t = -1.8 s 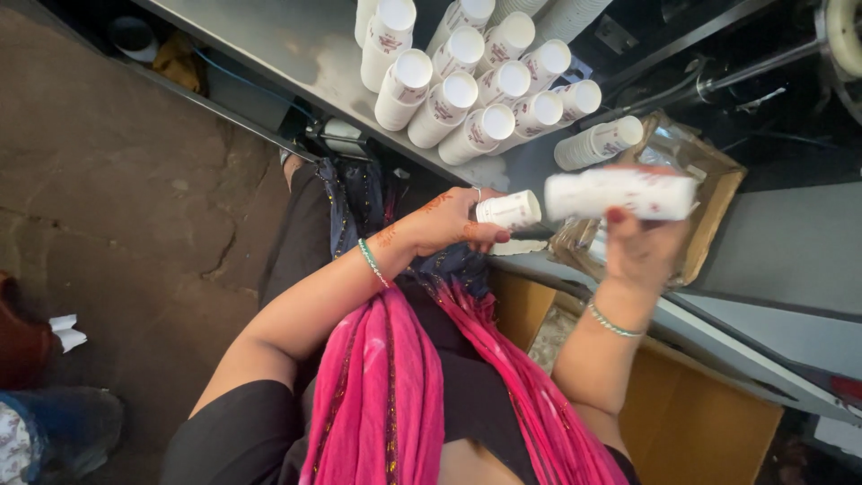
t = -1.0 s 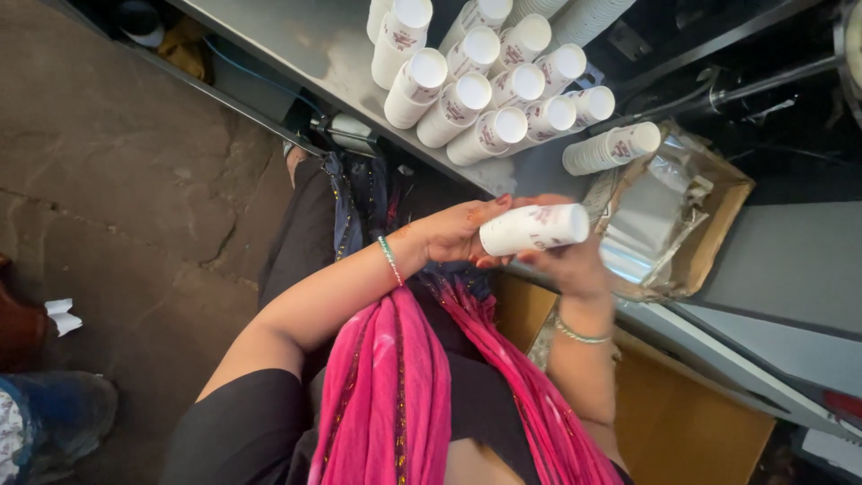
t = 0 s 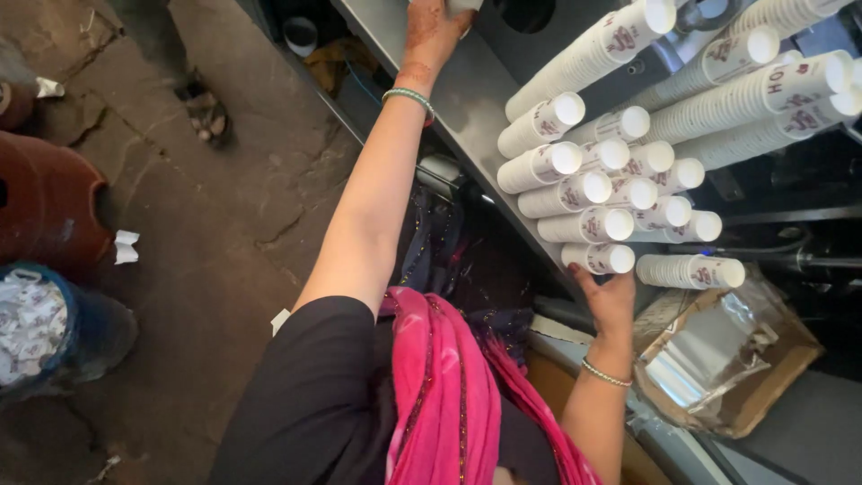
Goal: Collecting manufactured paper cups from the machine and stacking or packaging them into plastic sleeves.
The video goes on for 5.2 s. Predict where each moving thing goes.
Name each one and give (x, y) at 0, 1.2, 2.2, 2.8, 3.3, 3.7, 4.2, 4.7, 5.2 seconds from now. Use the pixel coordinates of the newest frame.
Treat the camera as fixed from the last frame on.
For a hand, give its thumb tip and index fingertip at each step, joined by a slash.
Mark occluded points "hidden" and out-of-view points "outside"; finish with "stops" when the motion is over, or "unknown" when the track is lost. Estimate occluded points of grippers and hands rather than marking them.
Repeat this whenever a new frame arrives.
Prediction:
stack of white printed paper cups: (598, 257) hidden hidden (673, 223) stops
stack of white printed paper cups: (463, 4) (693, 295) (681, 277) (679, 299) (608, 262) (636, 241) stops
stack of white printed paper cups: hidden hidden hidden hidden hidden hidden (560, 261) (737, 311) (653, 261)
left hand: (470, 10)/outside (584, 290)/(583, 258) (594, 272)/(579, 279) (586, 279)/(580, 276) (476, 94)/(473, 95) unknown
right hand: (572, 265)/(601, 245) (620, 303)/(677, 274) (620, 287)/(678, 257) (617, 304)/(658, 276) (589, 288)/(606, 270) (602, 295)/(612, 285) (571, 310)/(585, 276) (651, 306)/(713, 281) (617, 271)/(651, 256)

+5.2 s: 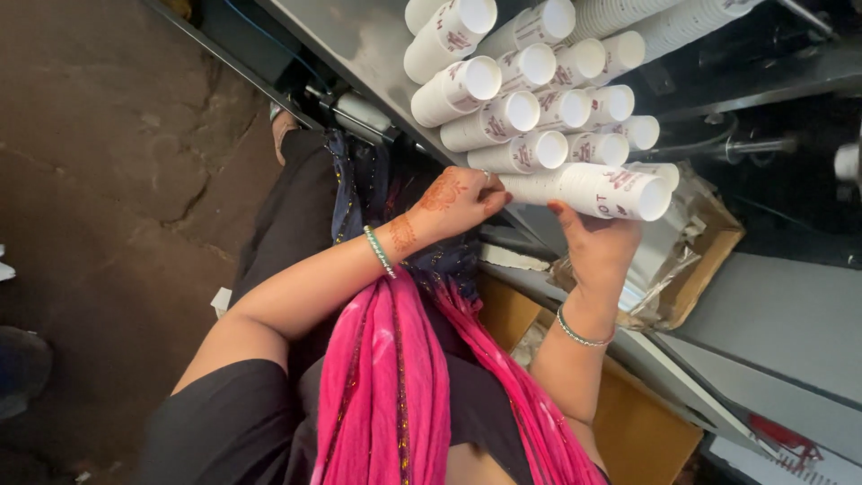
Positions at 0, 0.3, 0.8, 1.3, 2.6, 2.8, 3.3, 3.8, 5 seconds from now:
stack of white printed paper cups: (566, 171) (566, 171) (566, 171) (566, 171) (566, 171) (566, 171) (566, 171) (566, 171) (494, 268)
stack of white printed paper cups: (586, 190) (587, 192) (580, 192) (605, 188) (606, 159) stops
clear plastic sleeve: hidden hidden hidden hidden (579, 255) (547, 256) (557, 261) (559, 233) (490, 267)
left hand: (505, 198)/(499, 195) (524, 199)/(507, 201) (525, 198)/(504, 206) (504, 217)/(482, 221) (565, 221)/(565, 222) (546, 212)/(536, 217) (537, 226)/(540, 227) (538, 225)/(537, 223) (528, 260)/(524, 228)
right hand: (553, 202)/(586, 178) (547, 203)/(583, 178) (543, 202)/(591, 176) (554, 192)/(594, 178) (600, 273)/(604, 267) (591, 267)/(580, 256) (586, 248)/(568, 249) (566, 204)/(569, 197) (576, 239)/(588, 228)

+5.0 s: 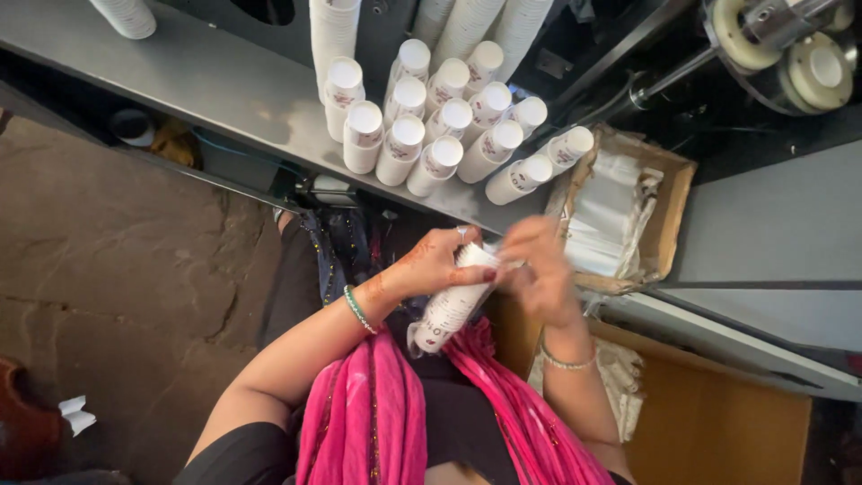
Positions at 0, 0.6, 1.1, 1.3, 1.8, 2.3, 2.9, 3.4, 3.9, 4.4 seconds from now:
long stack of white paper cups: hidden hidden outside outside outside (505, 191) (543, 179) (561, 179) (561, 184) (577, 193)
left hand: (491, 283)/(484, 255) (485, 197)/(488, 192) (484, 194)/(486, 185) (487, 191)/(489, 181) (491, 183)/(499, 182) (414, 190)/(408, 174) (474, 213)/(464, 182) (496, 210)/(485, 170) stops
right hand: (515, 253)/(520, 241) (666, 289)/(662, 276) unknown

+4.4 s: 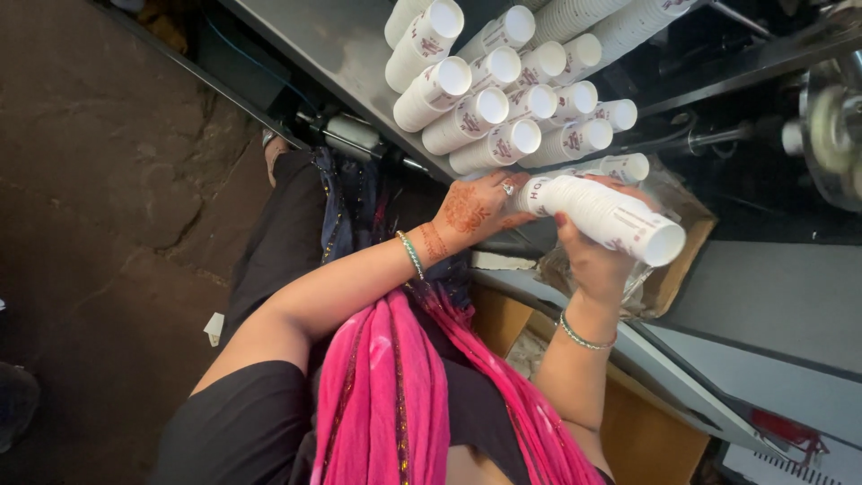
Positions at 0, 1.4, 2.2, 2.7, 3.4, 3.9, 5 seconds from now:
long stack of white paper cups: (606, 218) (578, 183) (574, 182) (623, 192) (555, 182) (562, 184) (514, 153)
stack of white printed paper cups: hidden hidden hidden (523, 182) (554, 130) stops
left hand: (536, 215)/(529, 178) (498, 189)/(489, 190) (506, 195)/(499, 207) (516, 197)/(508, 208) (484, 197)/(474, 200) (506, 197)/(488, 204) (542, 482)/(559, 475)
right hand: (555, 210)/(615, 185) (533, 196)/(571, 159) (530, 196)/(563, 164) (561, 193)/(606, 167) (513, 198)/(545, 175) (510, 192)/(552, 167) (550, 206)/(573, 190)

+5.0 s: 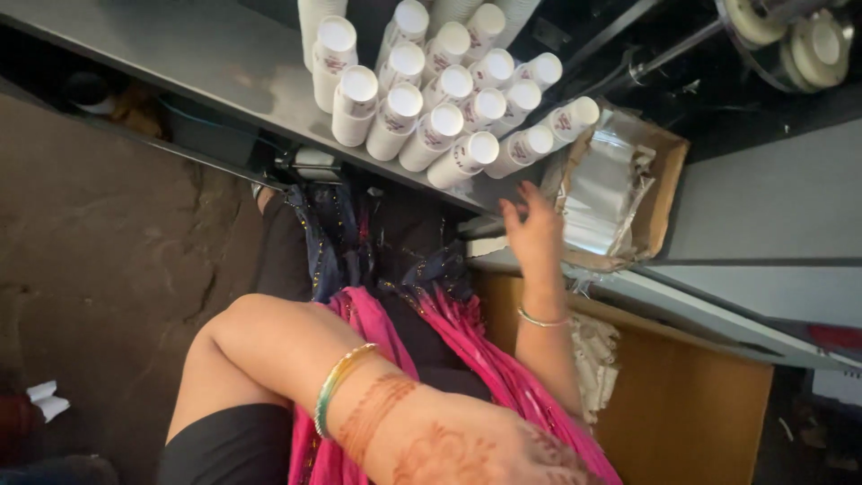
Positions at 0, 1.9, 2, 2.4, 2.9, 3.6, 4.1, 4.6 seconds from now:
uneven stack of printed paper cups: (568, 123) hidden hidden (421, 245) (311, 248) hidden hidden hidden
white paper cup: hidden (360, 222) (294, 214) hidden hidden hidden hidden hidden
clear plastic sleeve: hidden hidden hidden hidden hidden hidden (622, 139) (661, 159)
left hand: (534, 476)/(553, 465) (368, 242)/(354, 226) (312, 223)/(297, 221) (26, 363)/(45, 373) (327, 226)/(341, 216) (252, 188)/(253, 184) (466, 204)/(466, 197) (551, 207)/(555, 193)

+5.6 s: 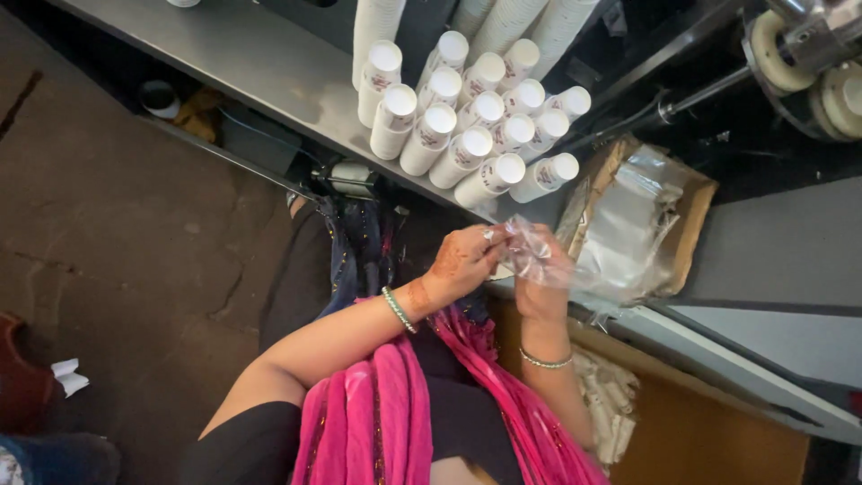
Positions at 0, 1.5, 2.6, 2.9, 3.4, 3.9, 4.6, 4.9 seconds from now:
long stack of white paper cups: (489, 179) (466, 301) hidden hidden hidden hidden hidden hidden
clear plastic sleeve: (541, 256) (468, 284) hidden hidden hidden hidden hidden hidden
clear plastic sleeve: hidden hidden (601, 214) (604, 237) (501, 258) (470, 264) (480, 297) (509, 280)
left hand: (505, 244)/(522, 231) (475, 211)/(477, 200) (511, 230)/(504, 227) (532, 225)/(519, 235) (475, 225)/(483, 220) (470, 234)/(472, 237) (479, 285)/(496, 271) (479, 258)/(496, 236)
right hand: (524, 246)/(520, 236) (486, 235)/(486, 231) (604, 201)/(613, 191) (612, 243)/(614, 239) (529, 278)/(547, 281) (505, 273)/(510, 275) (519, 218)/(529, 207) (500, 275)/(506, 270)

